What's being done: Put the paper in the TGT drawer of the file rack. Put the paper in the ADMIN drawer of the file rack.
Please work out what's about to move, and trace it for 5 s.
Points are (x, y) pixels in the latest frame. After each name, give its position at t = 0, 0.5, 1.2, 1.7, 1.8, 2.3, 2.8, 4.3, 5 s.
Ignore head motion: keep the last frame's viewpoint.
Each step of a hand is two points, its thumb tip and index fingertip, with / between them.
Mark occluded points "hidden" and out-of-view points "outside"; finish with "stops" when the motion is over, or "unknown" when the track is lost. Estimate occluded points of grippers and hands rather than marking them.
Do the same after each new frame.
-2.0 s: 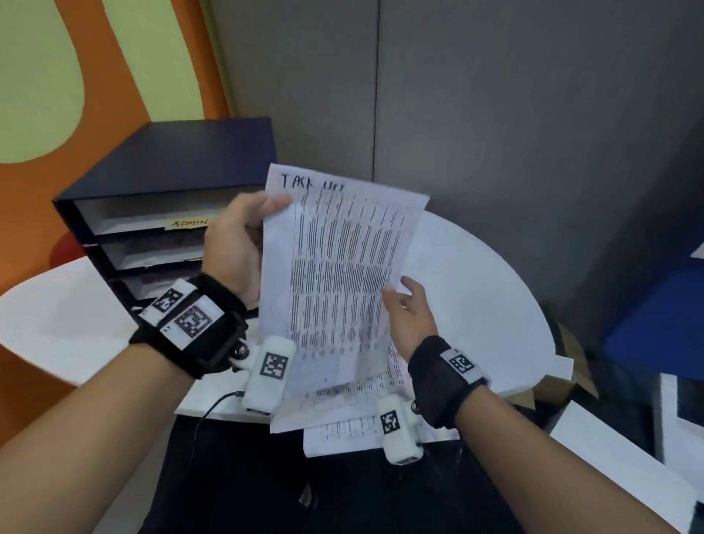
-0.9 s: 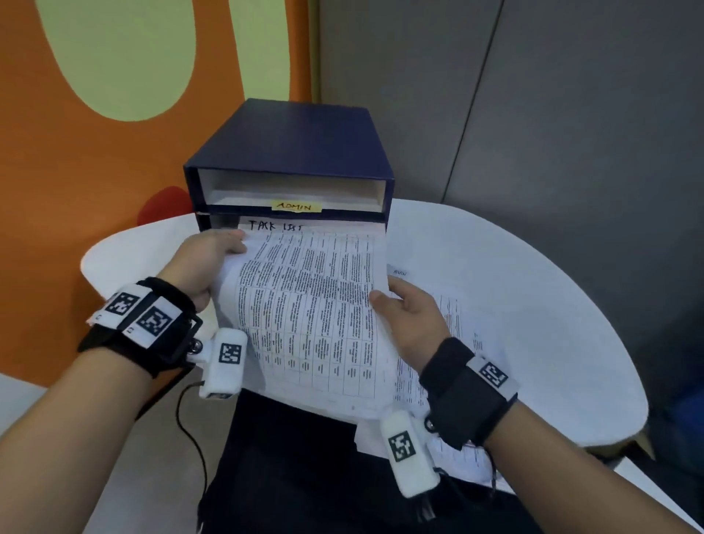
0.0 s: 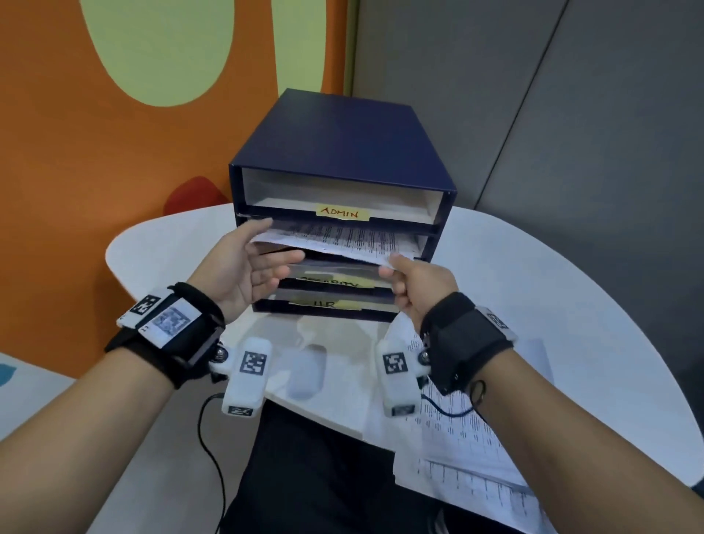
paper with black TASK LIST heading: (341, 236) (333, 232) (315, 231) (337, 237) stops
paper with thin ADMIN heading: (468, 413) (468, 413) (468, 413) (468, 413) (468, 413) (491, 404) (528, 430) (530, 460) (548, 470)
left hand: (272, 221)/(283, 237) (289, 245)/(295, 244) (296, 265)/(297, 245) (356, 298)/(363, 285) (379, 316)/(386, 302) (423, 339)/(420, 334) (449, 372)/(457, 371) (460, 396)/(463, 391) (475, 388)/(480, 387)
right hand: (393, 255)/(394, 265) (362, 248)/(358, 244) (313, 226)/(318, 240) (454, 296)/(442, 299) (496, 315)/(483, 316) (546, 373)/(537, 366) (528, 397)/(597, 348) (497, 405)/(500, 364) (507, 408)/(520, 340)

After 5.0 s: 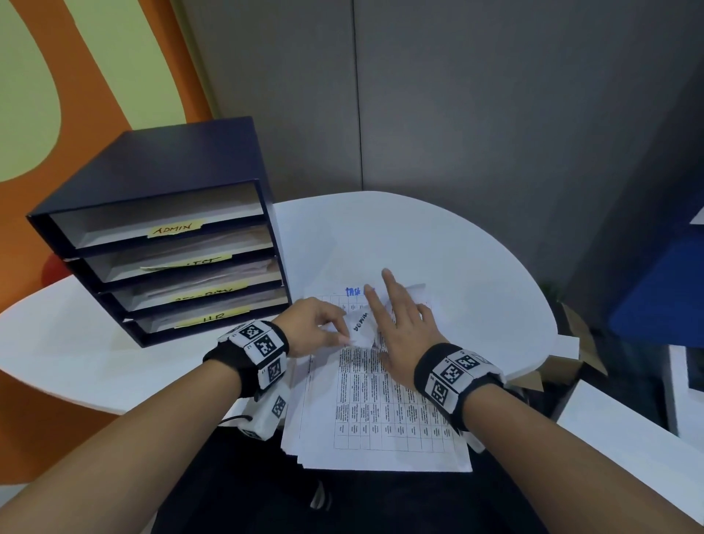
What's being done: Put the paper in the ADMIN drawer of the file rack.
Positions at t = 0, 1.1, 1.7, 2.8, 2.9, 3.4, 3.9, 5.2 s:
paper with blue TASK LIST heading: (348, 299) hidden (360, 298) (275, 200) (275, 201) (278, 202) (285, 323) (181, 286)
paper with thin ADMIN heading: (376, 383) (382, 389) (378, 388) (354, 378) stops
left hand: (347, 343)/(349, 340) (348, 348)/(346, 345) (320, 281)/(323, 285) (180, 89)/(157, 90) (178, 98)/(157, 96) (155, 138)/(139, 139) (192, 258)/(206, 252) (131, 303)/(148, 317)
right hand: (385, 350)/(372, 288) (385, 360)/(371, 315) (390, 361)/(357, 310) (379, 343)/(343, 286) (376, 330)/(349, 280) (434, 244)/(412, 233) (347, 265)/(337, 267) (244, 255)/(253, 262)

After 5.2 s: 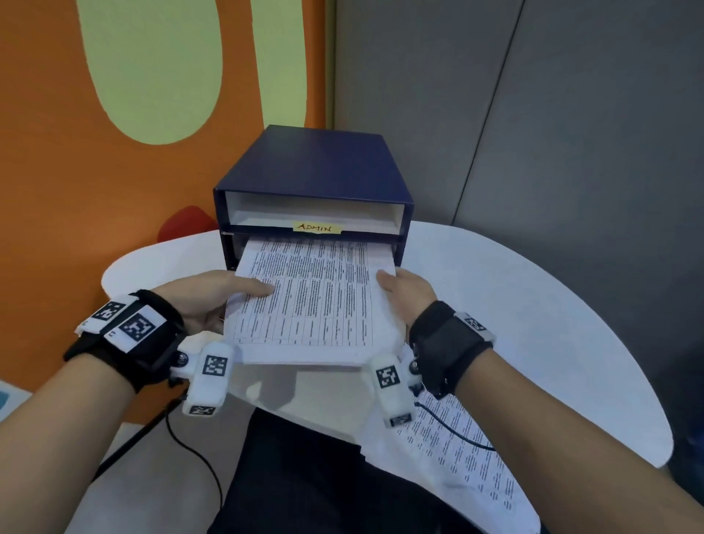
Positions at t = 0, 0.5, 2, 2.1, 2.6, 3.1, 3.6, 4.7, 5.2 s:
paper with blue TASK LIST heading: (313, 284) (313, 253) stops
paper with thin ADMIN heading: (451, 440) (451, 440) (466, 413) (466, 412) (461, 413) (460, 391) (450, 340) (410, 354) (333, 313)
left hand: (284, 292)/(279, 305) (264, 266)/(265, 276) (432, 340)/(419, 321) (436, 360)/(410, 329) (437, 376)/(395, 330) (435, 324)/(431, 330) (397, 290)/(397, 282) (349, 267)/(341, 276) (270, 240)/(289, 250)
right hand: (379, 270)/(376, 277) (375, 267)/(375, 272) (542, 377)/(548, 364) (531, 401)/(539, 375) (512, 402)/(514, 362) (508, 393)/(527, 356) (513, 335)/(520, 335) (488, 320)/(471, 311) (400, 303)/(386, 298)

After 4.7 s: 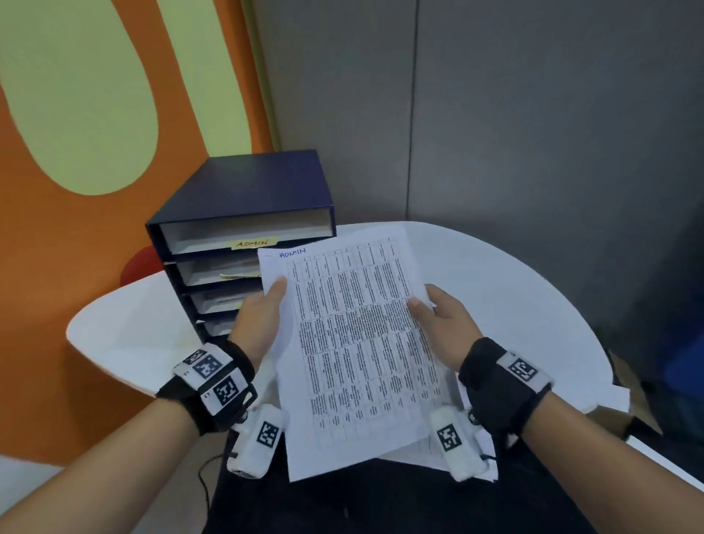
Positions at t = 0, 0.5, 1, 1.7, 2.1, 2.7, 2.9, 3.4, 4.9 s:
paper with thin ADMIN heading: (354, 341) (277, 317) (245, 254) (248, 231) (248, 231) (248, 231) (248, 231) (248, 231) hidden
paper with bold ADMIN heading: (424, 454) (424, 454) (424, 454) (424, 454) (424, 454) (406, 376) (412, 377) (418, 374) (225, 289)
left hand: (282, 273)/(284, 283) (203, 261)/(224, 267) (194, 279)/(196, 294) (186, 255)/(203, 263) (278, 293)/(285, 297) (375, 344)/(352, 330) (382, 343)/(342, 324) (391, 332)/(388, 328) (171, 260)/(187, 271)
right hand: (413, 296)/(400, 291) (330, 295)/(320, 293) (294, 243)/(298, 254) (297, 240)/(295, 240) (380, 275)/(379, 272) (454, 349)/(458, 343) (452, 351)/(458, 342) (457, 350)/(469, 340) (309, 274)/(294, 270)

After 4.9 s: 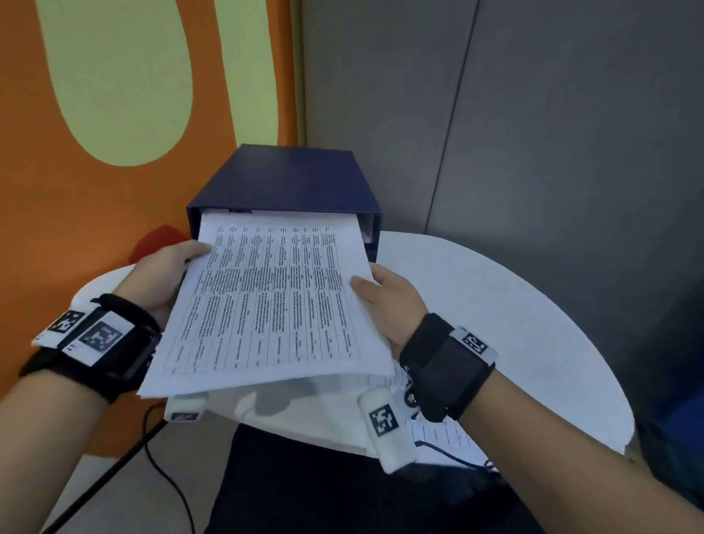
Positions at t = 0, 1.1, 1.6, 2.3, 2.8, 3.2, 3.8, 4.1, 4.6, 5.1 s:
paper with bold ADMIN heading: (275, 288) (284, 217) (288, 223) (288, 223) (288, 223) (288, 223) hidden hidden hidden hidden
paper with black ADMIN heading: (440, 435) (440, 435) (440, 435) (440, 435) (441, 400) (391, 341) (279, 315) (282, 273) (293, 228) (302, 222)
left hand: (210, 248)/(225, 261) (213, 227)/(228, 235) (269, 248)/(278, 251) (389, 361)/(376, 355) (408, 379)/(402, 387) (347, 303)/(355, 318) (215, 271)/(234, 288) (222, 269)/(237, 282) (227, 229)/(230, 237) (207, 207)/(235, 213)
right hand: (354, 282)/(340, 276) (329, 227)/(332, 231) (364, 259)/(361, 253) (466, 363)/(486, 357) (482, 396)/(484, 394) (447, 331)/(440, 332) (345, 300)/(335, 300) (349, 249)/(347, 253) (365, 257)/(359, 263) (336, 259)/(336, 246)

